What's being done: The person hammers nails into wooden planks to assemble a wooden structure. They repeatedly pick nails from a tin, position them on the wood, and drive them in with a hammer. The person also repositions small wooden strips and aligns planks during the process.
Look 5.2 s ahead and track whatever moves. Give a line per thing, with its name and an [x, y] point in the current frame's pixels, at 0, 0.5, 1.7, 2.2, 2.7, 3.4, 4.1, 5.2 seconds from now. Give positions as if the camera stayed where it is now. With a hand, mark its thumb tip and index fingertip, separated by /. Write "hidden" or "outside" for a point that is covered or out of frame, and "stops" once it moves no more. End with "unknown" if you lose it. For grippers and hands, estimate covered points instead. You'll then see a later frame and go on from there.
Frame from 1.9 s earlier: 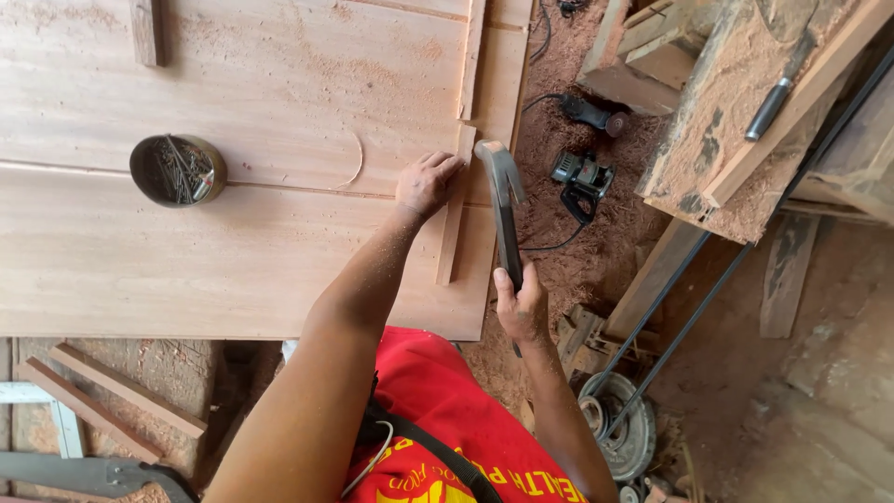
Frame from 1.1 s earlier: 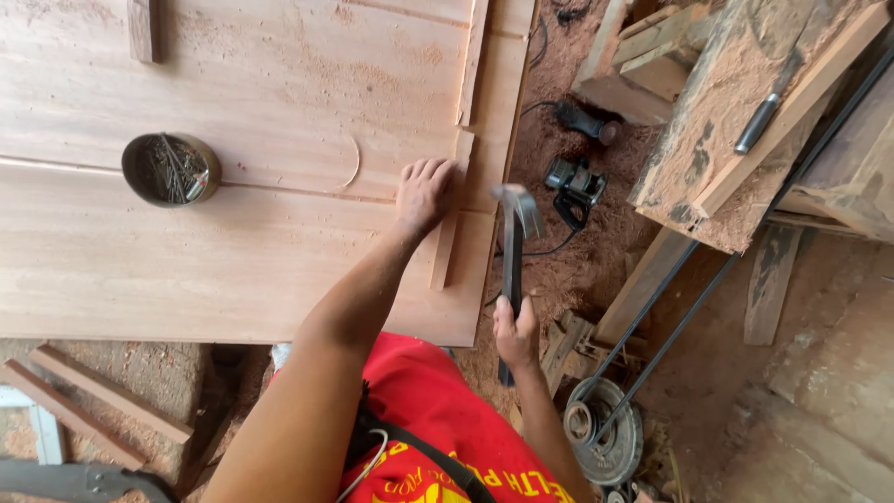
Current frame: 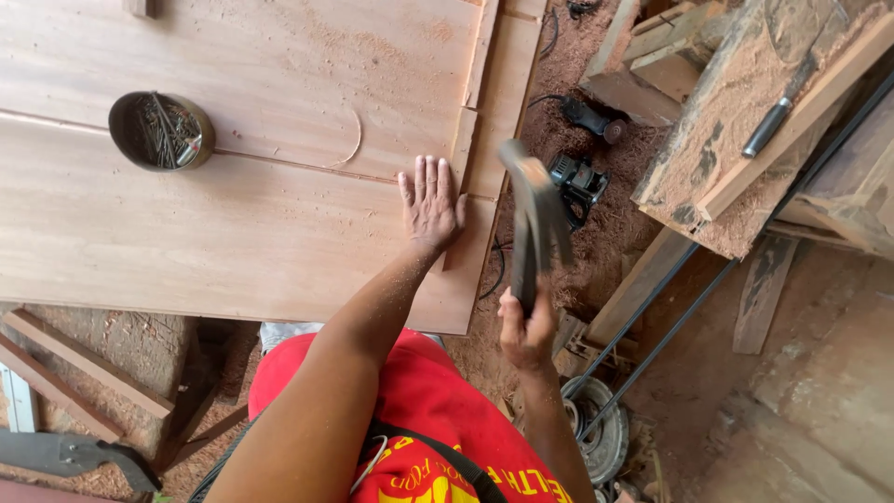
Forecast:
claw hammer: [527, 238] [539, 211] [549, 263] [507, 244] [508, 246] [506, 238] [514, 224] [500, 227]
right hand: [507, 294]/[508, 291] [510, 267]/[515, 263] [524, 302]/[523, 303] [495, 270]/[499, 279] [492, 266]/[502, 275] [491, 258]/[502, 267] [495, 243]/[504, 251] [484, 246]/[493, 254]

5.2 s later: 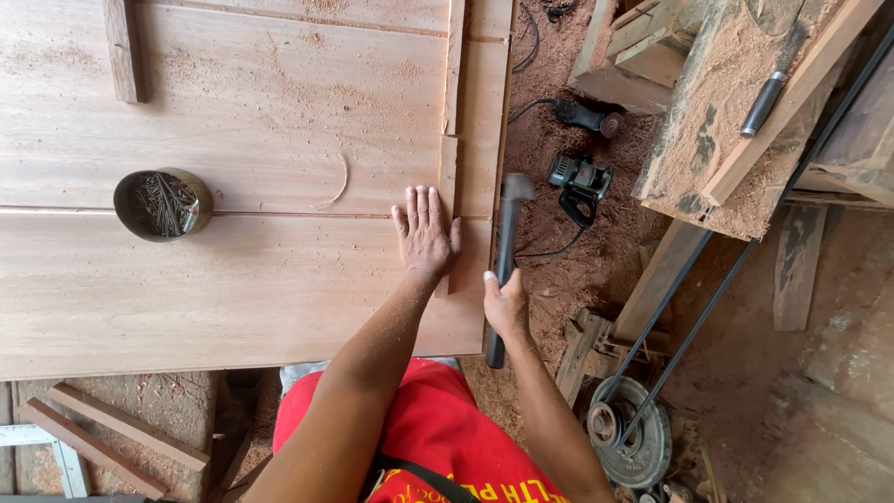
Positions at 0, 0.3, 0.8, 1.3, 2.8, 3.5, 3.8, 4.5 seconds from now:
claw hammer: [506, 251] [512, 251] [507, 255] [505, 254] [529, 279] [498, 223] [484, 222] [492, 315]
left hand: [455, 219]/[427, 186] [456, 220]/[428, 187] [456, 220]/[428, 187] [457, 215]/[427, 184] [459, 211]/[430, 178] [458, 204]/[431, 170] [458, 201]/[430, 165] [380, 174]/[357, 145]
right hand: [492, 273]/[502, 278] [496, 269]/[508, 276] [491, 271]/[505, 275] [492, 269]/[509, 272] [494, 288]/[495, 289] [486, 255]/[495, 255] [483, 248]/[491, 253] [481, 336]/[491, 338]

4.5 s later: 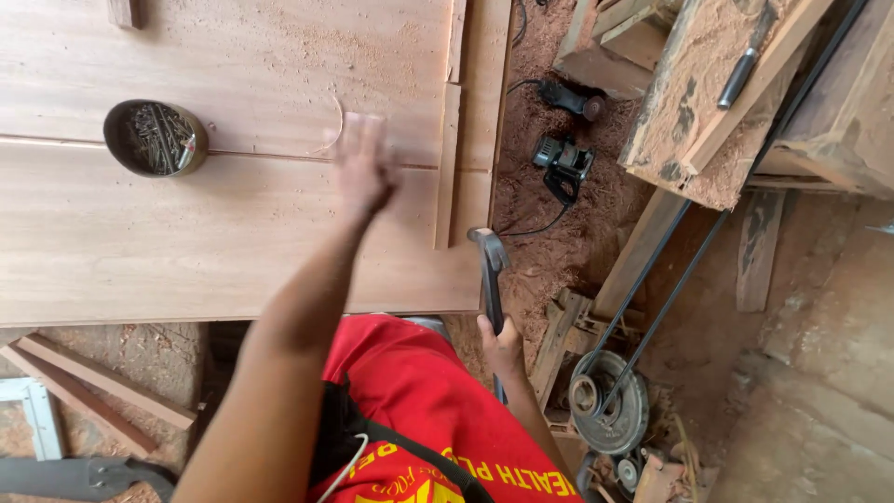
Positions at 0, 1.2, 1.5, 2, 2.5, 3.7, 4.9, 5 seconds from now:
claw hammer: [493, 296] [501, 265] [499, 281] [484, 294] [485, 297] [488, 279] [525, 303] [525, 301]
small metal nail: hidden hidden hidden [309, 166] [413, 189] [423, 212] [432, 194] [434, 191]
left hand: [395, 144]/[374, 116] [206, 105]/[208, 104] [206, 112]/[209, 111] [317, 167]/[313, 162] [417, 195]/[420, 190] [420, 219]/[420, 219] [429, 196]/[431, 190] [432, 195]/[435, 189]
right hand: [481, 316]/[490, 321] [484, 275]/[490, 291] [483, 291]/[490, 310] [473, 314]/[482, 331] [473, 316]/[482, 331] [479, 297]/[489, 290] [510, 323]/[518, 314] [510, 322]/[517, 314]

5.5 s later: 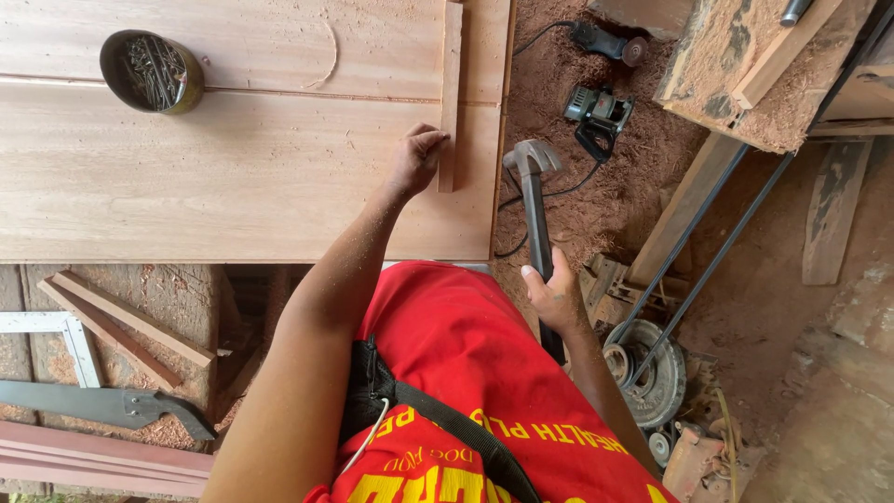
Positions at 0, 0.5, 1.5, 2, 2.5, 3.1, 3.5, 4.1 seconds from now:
claw hammer: [536, 231] [498, 212] [523, 218] [508, 200] [503, 197] [538, 181] [522, 202] [533, 225]
left hand: [444, 141]/[449, 137] [443, 154]/[454, 143] [462, 184]/[419, 128] [462, 188]/[423, 129] [461, 187]/[424, 130] [455, 176]/[421, 120] [453, 175]/[418, 120] [265, 201]/[215, 176]
right hand: [526, 268]/[534, 255] [496, 249]/[508, 240] [517, 253]/[530, 243] [518, 240]/[525, 247] [509, 233]/[520, 230] [517, 225]/[527, 223] [519, 239]/[535, 243] [524, 248]/[531, 258]

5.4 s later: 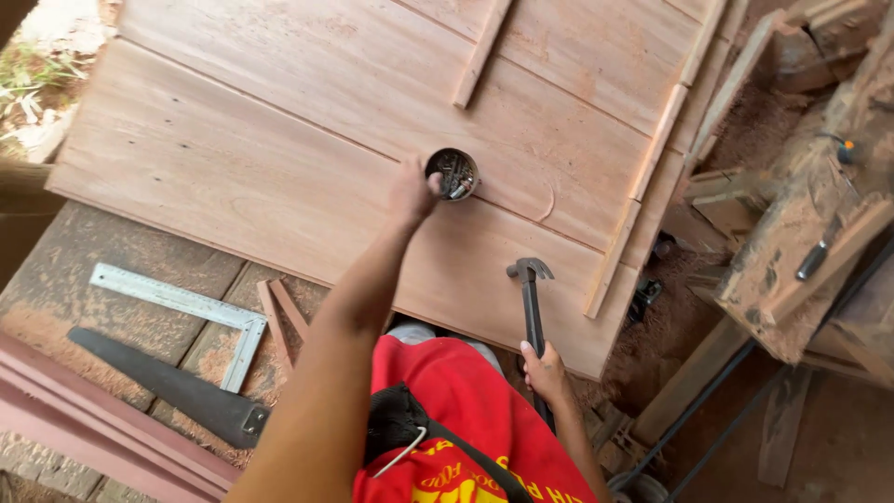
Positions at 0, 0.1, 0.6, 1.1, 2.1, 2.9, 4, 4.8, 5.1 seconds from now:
claw hammer: [532, 321] [531, 319] [519, 320] [478, 312] [487, 327] [578, 413] [570, 370] [557, 382] [550, 381]
round tin of nails: [451, 175] [454, 174] [430, 253] stops
left hand: [438, 179]/[427, 158] [439, 180]/[433, 160] [389, 252]/[385, 234] [227, 293]/[217, 284] [237, 252]/[148, 286] [272, 341]/[256, 362] [349, 320]/[340, 330] stops
right hand: [523, 342]/[528, 352] [521, 342]/[525, 352] [515, 361]/[520, 367] [500, 380]/[514, 369] [485, 367]/[499, 355] [562, 425]/[563, 425] [557, 373]/[561, 372] [545, 387]/[551, 389] [538, 392]/[545, 390]

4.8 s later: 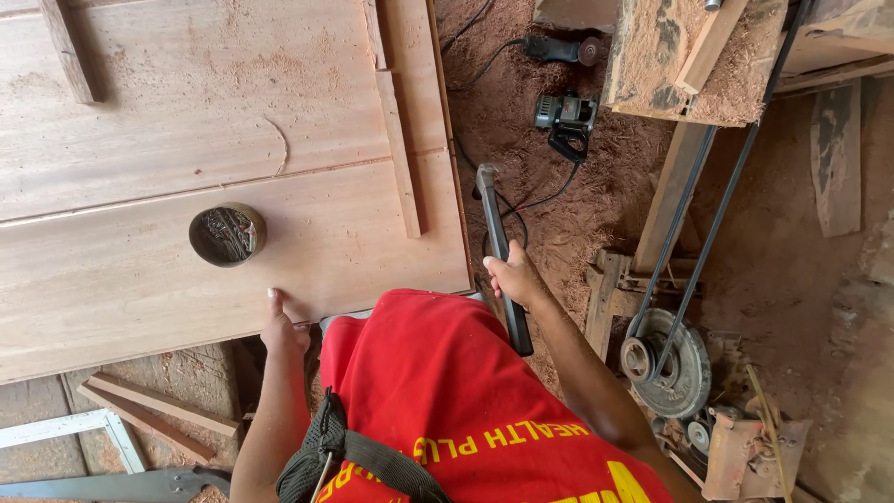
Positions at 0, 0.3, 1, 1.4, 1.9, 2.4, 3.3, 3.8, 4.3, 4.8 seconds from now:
claw hammer: [499, 245] [492, 247] [454, 231] [554, 192] [544, 191] [464, 204] [442, 158] [441, 166] [414, 183] [437, 219]
short light wooden strip: [162, 404] [162, 404] [162, 404] [162, 404] [162, 404] [162, 404] [199, 334] [162, 209] [146, 76] [186, 142]
left hand: [272, 288]/[279, 300] [275, 286]/[281, 298] [279, 244]/[286, 257] [295, 277]/[227, 264] [291, 268]/[232, 250] [292, 265]/[235, 244] [246, 328]/[229, 341] [206, 244]/[186, 234] [213, 131]/[196, 124] [234, 178]/[190, 160]
right hand: [486, 257]/[498, 252] [481, 265]/[494, 255] [478, 270]/[483, 236] [540, 192]/[541, 193] [535, 207]/[532, 198] [486, 244]/[489, 204] [442, 205]/[451, 161] [449, 206]/[453, 160] [385, 201]/[381, 183] [326, 225]/[319, 210]

